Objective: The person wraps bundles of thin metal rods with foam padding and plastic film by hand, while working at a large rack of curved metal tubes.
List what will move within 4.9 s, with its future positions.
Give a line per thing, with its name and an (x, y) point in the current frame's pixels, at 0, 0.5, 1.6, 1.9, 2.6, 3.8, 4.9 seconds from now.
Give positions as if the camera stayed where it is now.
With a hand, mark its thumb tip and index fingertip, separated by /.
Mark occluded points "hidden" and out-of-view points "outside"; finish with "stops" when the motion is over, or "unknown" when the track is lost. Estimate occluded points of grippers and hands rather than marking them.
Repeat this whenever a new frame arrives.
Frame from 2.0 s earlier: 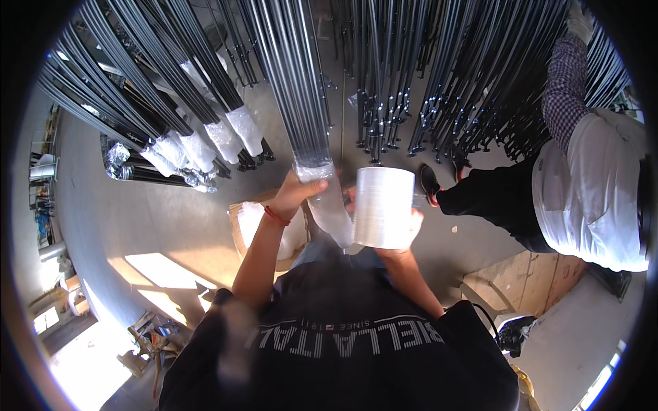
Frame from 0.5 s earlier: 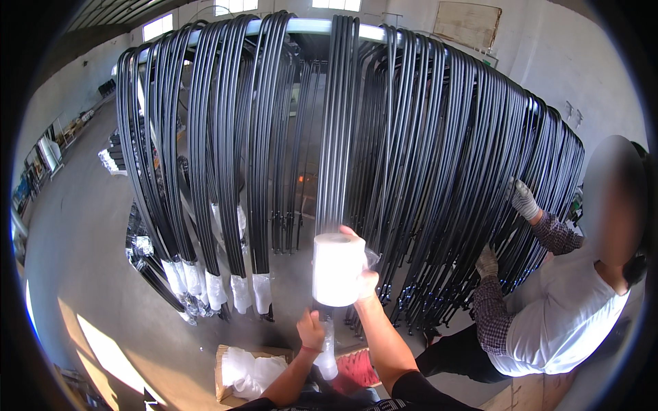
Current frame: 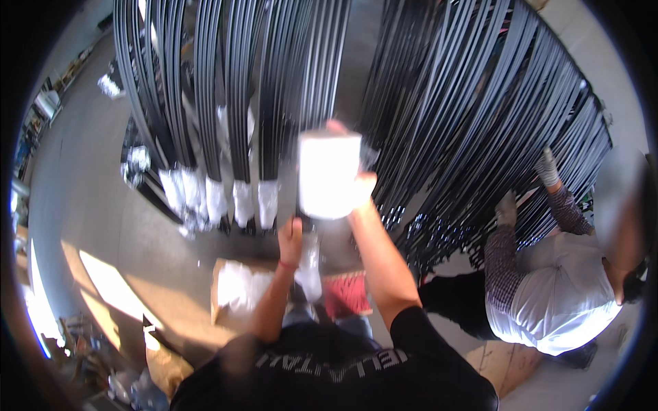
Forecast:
roll of clear plastic film: (329, 175) (379, 246) (400, 263) (405, 264) (410, 274) (395, 233) (370, 232)
black tube bundle with wrapped end: (320, 108) (299, 167) (313, 157) stops
bundle of bare black metal tubes: (411, 123) (411, 123) (436, 145) (433, 107) (408, 108) (423, 164) (393, 163)
left hand: (297, 220)/(298, 224) (294, 207)/(296, 200) (390, 184)/(380, 181) (373, 189)/(370, 184) (371, 167)/(372, 149) (392, 175)/(398, 169) (372, 193)/(376, 191)
right hand: (358, 177)/(329, 123) (399, 249)/(381, 215) (408, 268)/(410, 242) (413, 267)/(413, 241) (419, 278)/(419, 251) (398, 247)/(390, 204) (380, 242)/(364, 203)

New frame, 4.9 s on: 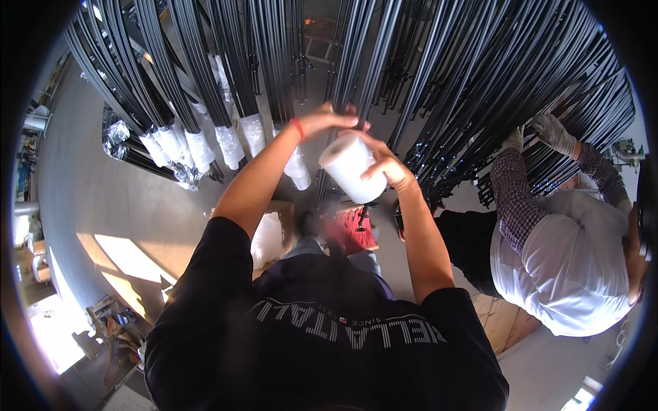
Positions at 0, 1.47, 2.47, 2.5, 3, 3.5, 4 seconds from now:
roll of clear plastic film: (353, 169) (371, 179) (367, 181) (369, 181) (391, 102) (368, 26) (412, 111)
bundle of bare black metal tubes: (352, 87) (369, 105) (377, 59) (382, 56) (386, 10) outside (355, 89)
left hand: (357, 123)/(364, 120) (346, 172)/(349, 172) (353, 169)/(359, 158) (353, 167)/(359, 156) (358, 130)/(367, 118) (348, 105)/(362, 98) (349, 145)/(360, 144)
right hand: (364, 179)/(345, 135) (396, 188)/(358, 143) (392, 191)/(356, 148) (391, 190)/(355, 149) (427, 117)/(387, 52) (395, 11)/outside (437, 120)/(417, 91)

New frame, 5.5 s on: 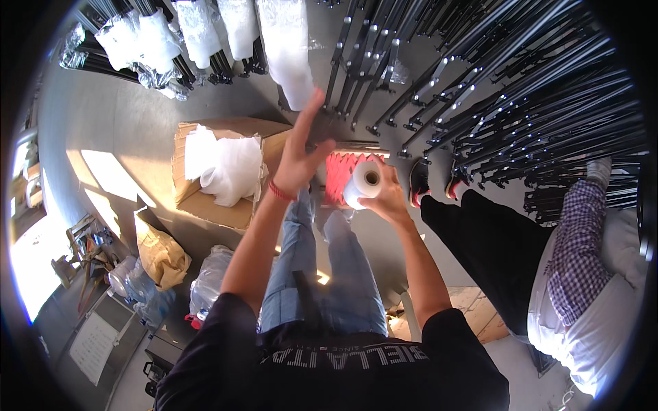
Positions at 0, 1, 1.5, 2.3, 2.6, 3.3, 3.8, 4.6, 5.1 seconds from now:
roll of clear plastic film: (364, 184) (343, 176) (352, 179) (352, 179) (352, 179) (352, 179) (352, 179) hidden hidden
bundle of bare black metal tubes: (362, 57) (362, 57) (362, 57) (362, 57) (362, 57) outside (391, 0) (384, 39) (378, 33)
white foam sheet: hidden (237, 160) (239, 162) (270, 300) (390, 257) (352, 136) (329, 135) (325, 188) (319, 188)
left hand: (333, 142)/(326, 100) (252, 181)/(248, 169) (245, 163)/(244, 156) (251, 309)/(250, 321) (296, 197)/(309, 143) (380, 33)/(381, 28) (370, 69)/(373, 61) (363, 134)/(363, 110) (358, 137)/(352, 107)
right hand: (363, 198)/(374, 155) (338, 183)/(352, 163) (308, 214)/(309, 203) (309, 274)/(301, 259) (418, 233)/(415, 214) (366, 113)/(369, 112) (353, 127)/(355, 126) (345, 166)/(345, 160) (339, 165)/(339, 160)

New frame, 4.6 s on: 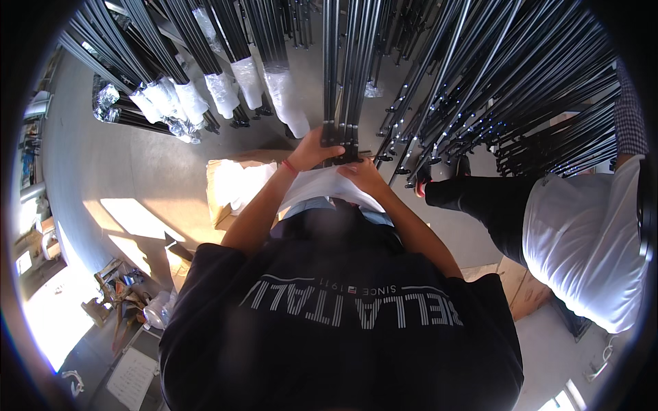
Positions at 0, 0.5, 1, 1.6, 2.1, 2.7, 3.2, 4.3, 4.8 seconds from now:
bundle of bare black metal tubes: (345, 82) (341, 79) (341, 66) (319, 58) (313, 55) (344, 61) (355, 40) (330, 65) (336, 81)
white foam sheet: (327, 188) (323, 190) (323, 192) (320, 185) (312, 182) (327, 183) (343, 174) (323, 183) (337, 197)
left hand: (342, 148)/(340, 134) (340, 151)/(333, 133) (338, 151)/(338, 131) (317, 144)/(316, 139) (314, 138)/(306, 130) (342, 121)/(337, 84) (351, 70)/(350, 43) (341, 128)/(358, 124) (343, 131)/(358, 133)
right hand: (337, 172)/(338, 169) (334, 173)/(334, 170) (335, 174)/(340, 171) (332, 165)/(336, 159) (325, 169)/(325, 164) (341, 171)/(345, 158) (354, 164)/(363, 151) (333, 171)/(333, 167) (351, 189)/(349, 186)

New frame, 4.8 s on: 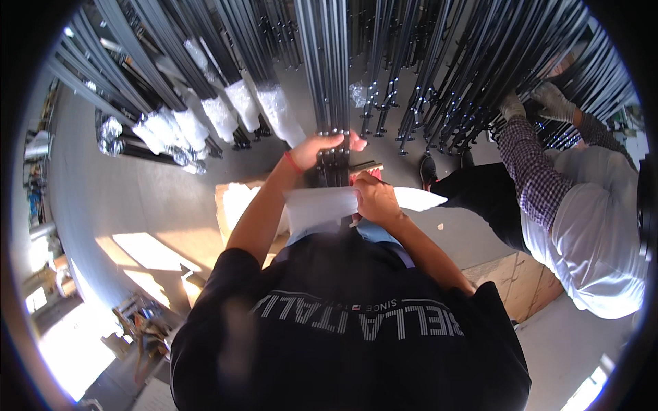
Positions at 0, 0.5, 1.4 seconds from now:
bundle of bare black metal tubes: (329, 92) (340, 103) (338, 103)
left hand: (342, 137)/(356, 138) (348, 130)/(370, 132) (341, 129)/(365, 138)
right hand: (357, 195)/(355, 192) (358, 196)/(355, 186) (364, 208)/(361, 204)

